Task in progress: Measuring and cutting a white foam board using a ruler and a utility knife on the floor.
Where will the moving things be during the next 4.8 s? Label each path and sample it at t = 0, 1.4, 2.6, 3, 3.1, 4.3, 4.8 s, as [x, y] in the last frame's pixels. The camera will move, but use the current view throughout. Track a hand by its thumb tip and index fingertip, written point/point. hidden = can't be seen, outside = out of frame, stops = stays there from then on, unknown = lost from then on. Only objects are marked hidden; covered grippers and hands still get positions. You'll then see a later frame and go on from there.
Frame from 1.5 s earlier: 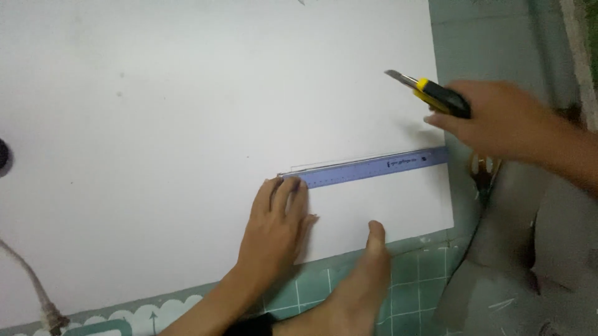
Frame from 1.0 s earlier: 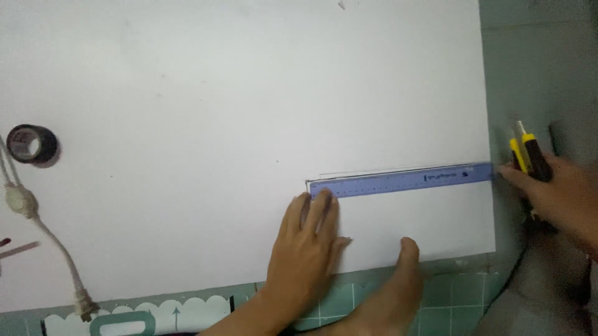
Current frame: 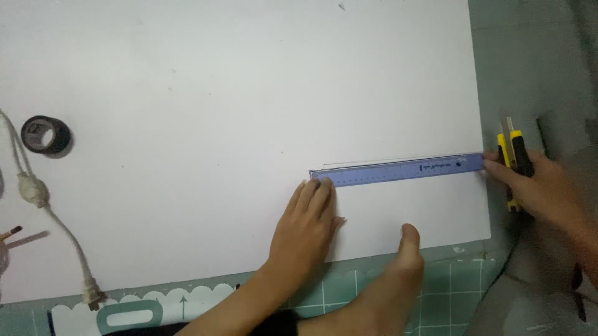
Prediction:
yellow and black utility knife: [519, 157] [361, 171] [364, 167] [364, 165] [368, 162] [359, 162] [359, 160]
left hand: [340, 218]/[331, 185] [337, 216]/[328, 180] [341, 214]/[327, 179] [340, 213]/[327, 179] [340, 213]/[327, 177] stops
right hand: [492, 165]/[500, 170] [375, 185]/[355, 159] [374, 177]/[363, 159] [373, 173]/[363, 156] [378, 173]/[367, 153] [366, 172]/[358, 155] [368, 169]/[361, 154]

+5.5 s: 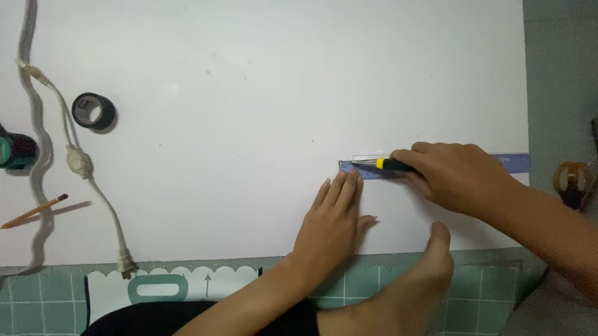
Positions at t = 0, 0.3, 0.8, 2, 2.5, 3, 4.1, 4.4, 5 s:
yellow and black utility knife: [398, 165] [399, 165] [402, 165] [418, 166] [440, 164] [559, 174] [573, 185] [576, 185] [586, 188]
blue plastic ruler: [435, 166] [436, 166] [436, 166] [435, 166] [438, 167] [438, 176] [438, 175] [436, 175] [444, 179]
left hand: [376, 219]/[356, 177] [376, 218]/[357, 176] [374, 217]/[358, 176] [373, 216]/[358, 175] [374, 215]/[360, 175] [364, 207]/[367, 192] [362, 195]/[370, 176] [356, 196]/[375, 182] [361, 197]/[368, 181]
right hand: [407, 176]/[399, 157] [409, 176]/[400, 157] [411, 176]/[401, 156] [428, 175]/[417, 155] [453, 175]/[440, 157] [523, 180]/[546, 177] [543, 184]/[545, 195] [545, 181]/[544, 182] [552, 183]/[552, 182]

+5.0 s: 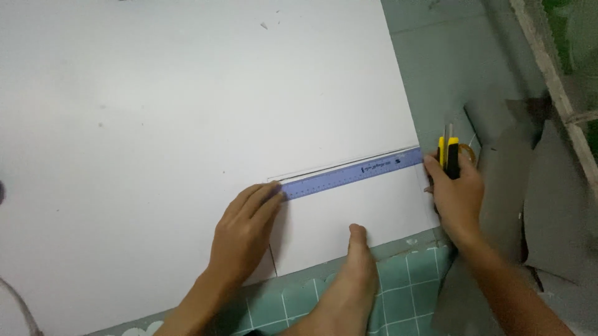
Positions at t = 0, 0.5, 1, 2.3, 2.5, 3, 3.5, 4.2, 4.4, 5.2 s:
left hand: [276, 209]/[279, 193] [270, 222]/[267, 203] [267, 218]/[263, 197] [270, 217]/[266, 201] [270, 216]/[266, 200] [270, 220]/[266, 200] [286, 230]/[261, 202] [293, 231]/[268, 202] [295, 231]/[268, 199] [298, 233]/[276, 197]
right hand: [428, 160]/[430, 159] [430, 157]/[434, 154] [428, 160]/[431, 161] [429, 164]/[433, 163] [428, 164]/[434, 163] [428, 162]/[434, 162] [424, 164]/[429, 165] [421, 166]/[427, 165] [423, 166]/[431, 169] [420, 170]/[430, 165]

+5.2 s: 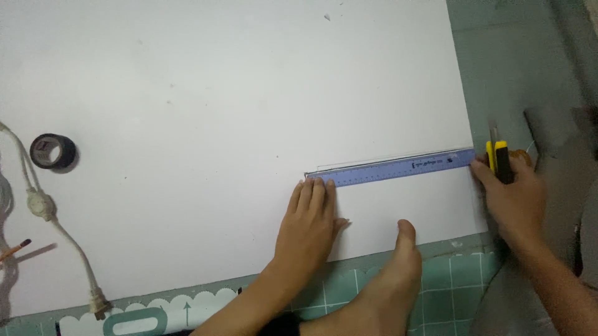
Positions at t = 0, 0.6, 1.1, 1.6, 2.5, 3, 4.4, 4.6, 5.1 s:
yellow and black utility knife: [500, 162] [496, 160] [494, 160] [495, 158] [351, 181] [355, 176] [360, 170] [364, 167] [389, 162]
left hand: [346, 218]/[328, 180] [346, 219]/[327, 181] [345, 222]/[326, 182] [345, 217]/[327, 179] [350, 221]/[326, 178] [349, 221]/[325, 178] [347, 221]/[320, 186] [344, 221]/[319, 184] [341, 220]/[316, 182]
right hand: [477, 169]/[488, 164] [475, 166]/[485, 164] [473, 165]/[481, 166] [473, 163]/[483, 163] [351, 193]/[344, 170] [356, 190]/[348, 168] [360, 182]/[351, 162] [369, 180]/[356, 158] [397, 173]/[381, 152]

